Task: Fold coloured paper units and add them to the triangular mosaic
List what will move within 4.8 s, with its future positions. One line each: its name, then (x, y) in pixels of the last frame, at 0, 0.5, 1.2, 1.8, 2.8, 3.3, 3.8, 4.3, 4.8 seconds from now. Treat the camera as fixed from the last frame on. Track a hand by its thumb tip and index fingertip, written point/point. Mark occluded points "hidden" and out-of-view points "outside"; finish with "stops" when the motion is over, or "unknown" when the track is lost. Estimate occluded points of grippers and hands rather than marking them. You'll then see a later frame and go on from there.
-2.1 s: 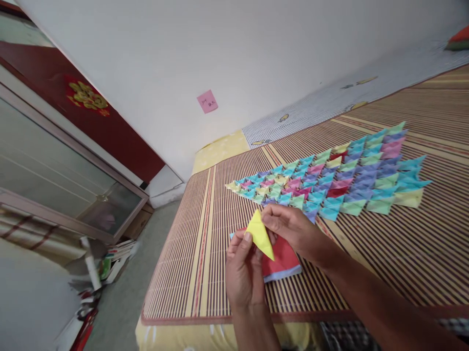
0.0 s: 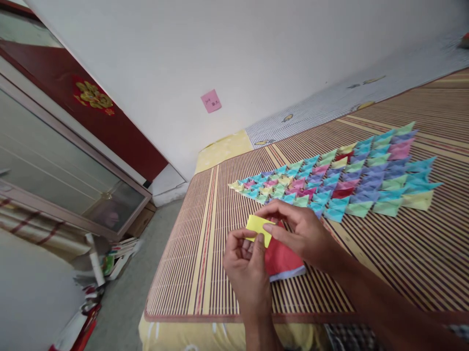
yellow folded paper unit: (259, 228) (265, 237) (268, 241) (271, 235) (256, 233) (260, 235) (276, 248) (255, 228) (257, 224)
left hand: (263, 233)/(255, 237) (253, 229)/(267, 236) (271, 233)/(277, 250) (258, 239)/(261, 229) (247, 235)/(247, 232) (253, 231)/(246, 231) (265, 236)/(263, 242) (248, 232)/(249, 241) (259, 229)/(253, 227)
right hand: (266, 226)/(256, 220) (263, 221)/(260, 229) (269, 226)/(273, 237) (265, 215)/(267, 222) (264, 227)/(264, 233) (265, 225)/(266, 228) (269, 232)/(266, 231) (259, 237)/(260, 236) (269, 218)/(265, 224)

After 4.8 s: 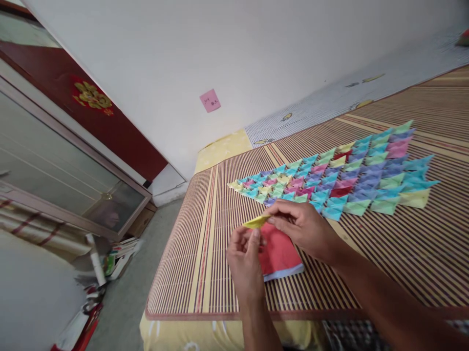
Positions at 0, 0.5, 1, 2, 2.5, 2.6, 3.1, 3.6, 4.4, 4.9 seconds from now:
yellow folded paper unit: (256, 223) (252, 223) (250, 225) (254, 227) (258, 238) (256, 238) (259, 236) (262, 236) (261, 234) (257, 226)
left hand: (258, 229)/(252, 227) (246, 231)/(246, 228) (245, 230)/(242, 229) (250, 230)/(248, 229) (254, 232)/(257, 235) (252, 231)/(254, 236) (256, 233)/(258, 244) (253, 231)/(261, 244) (262, 236)/(258, 229) (257, 233)/(248, 222)
right hand: (267, 217)/(263, 223) (262, 223)/(257, 224) (260, 226)/(263, 233) (263, 224)/(264, 230) (261, 232)/(265, 235) (259, 232)/(266, 239) (258, 228)/(271, 239) (260, 230)/(276, 238) (260, 224)/(269, 237) (259, 223)/(265, 227)

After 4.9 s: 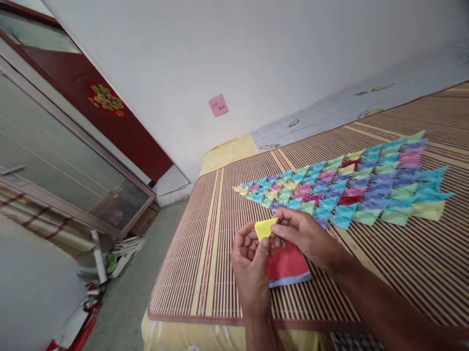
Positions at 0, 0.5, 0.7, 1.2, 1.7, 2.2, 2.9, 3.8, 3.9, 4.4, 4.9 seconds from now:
left hand: (266, 236)/(256, 226) (257, 234)/(248, 231) (260, 236)/(255, 241) (264, 237)/(260, 229) (264, 235)/(263, 225) (256, 235)/(249, 227) (263, 235)/(258, 231) (260, 234)/(263, 234) (260, 234)/(262, 237) (266, 236)/(257, 229) (261, 238)/(255, 238)
right hand: (268, 227)/(274, 231) (267, 241)/(271, 244) (265, 241)/(269, 245) (268, 221)/(273, 233) (264, 227)/(267, 233) (264, 234)/(263, 230) (275, 234)/(266, 231) (266, 227)/(268, 236) (266, 227)/(268, 235) (268, 230)/(268, 232) (263, 239)/(261, 228)

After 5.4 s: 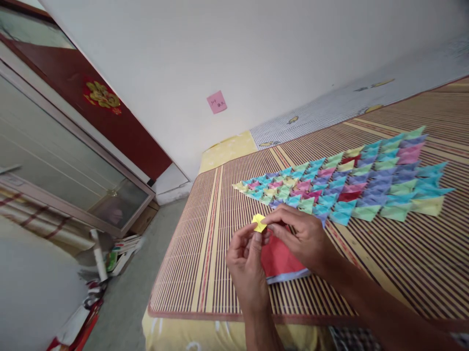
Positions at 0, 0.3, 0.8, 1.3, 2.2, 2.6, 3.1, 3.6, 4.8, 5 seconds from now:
yellow folded paper unit: (259, 223) (258, 224) (255, 227) (257, 228) (257, 231) (257, 232) (256, 233) (259, 237) (261, 244) (261, 242)
left hand: (259, 231)/(254, 224) (256, 232)/(254, 225) (255, 233)/(253, 235) (254, 231)/(253, 235) (251, 232)/(257, 242) (257, 233)/(258, 238) (248, 233)/(250, 232) (258, 238)/(254, 238) (256, 234)/(256, 233) (255, 234)/(255, 233)
right hand: (272, 223)/(262, 227) (271, 225)/(262, 230) (263, 228)/(264, 234) (261, 228)/(263, 228) (260, 231)/(260, 237) (259, 234)/(265, 240) (258, 234)/(259, 243) (263, 236)/(256, 241) (262, 235)/(259, 242) (262, 235)/(260, 242)

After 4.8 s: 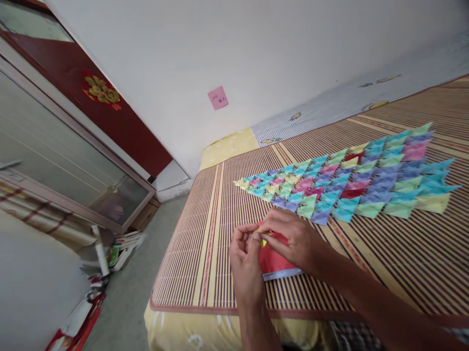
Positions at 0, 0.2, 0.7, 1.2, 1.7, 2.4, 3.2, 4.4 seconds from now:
yellow folded paper unit: (263, 240) (262, 238) (262, 237) (264, 238) (266, 235) (261, 231) (262, 234) (262, 229)
left hand: (258, 229)/(258, 229) (257, 230)/(257, 229) (256, 230)/(255, 229) (255, 229)/(258, 231) (257, 227)/(262, 231) (250, 228)/(251, 232) (255, 229)/(260, 227) (258, 227)/(260, 219)
right hand: (264, 232)/(261, 238) (264, 232)/(262, 238) (264, 229)/(266, 238) (265, 229)/(265, 237) (268, 224)/(268, 233) (273, 221)/(273, 227) (271, 226)/(263, 231) (266, 224)/(264, 230)

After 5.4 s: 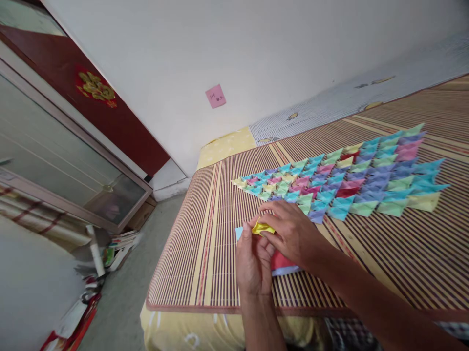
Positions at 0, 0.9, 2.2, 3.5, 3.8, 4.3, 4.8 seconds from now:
yellow folded paper unit: (262, 228) (261, 231) (264, 232) (260, 231) (289, 210) outside hidden
left hand: (249, 221)/(260, 221) (255, 224)/(257, 222) (250, 220)/(264, 215) (245, 218)/(261, 216) (251, 208)/(268, 206) (371, 228)/(364, 247) (370, 232)/(360, 249)
right hand: (263, 227)/(257, 225) (267, 225)/(266, 229) (264, 231)/(260, 231) (273, 225)/(271, 229) (306, 203)/(306, 209) outside unknown

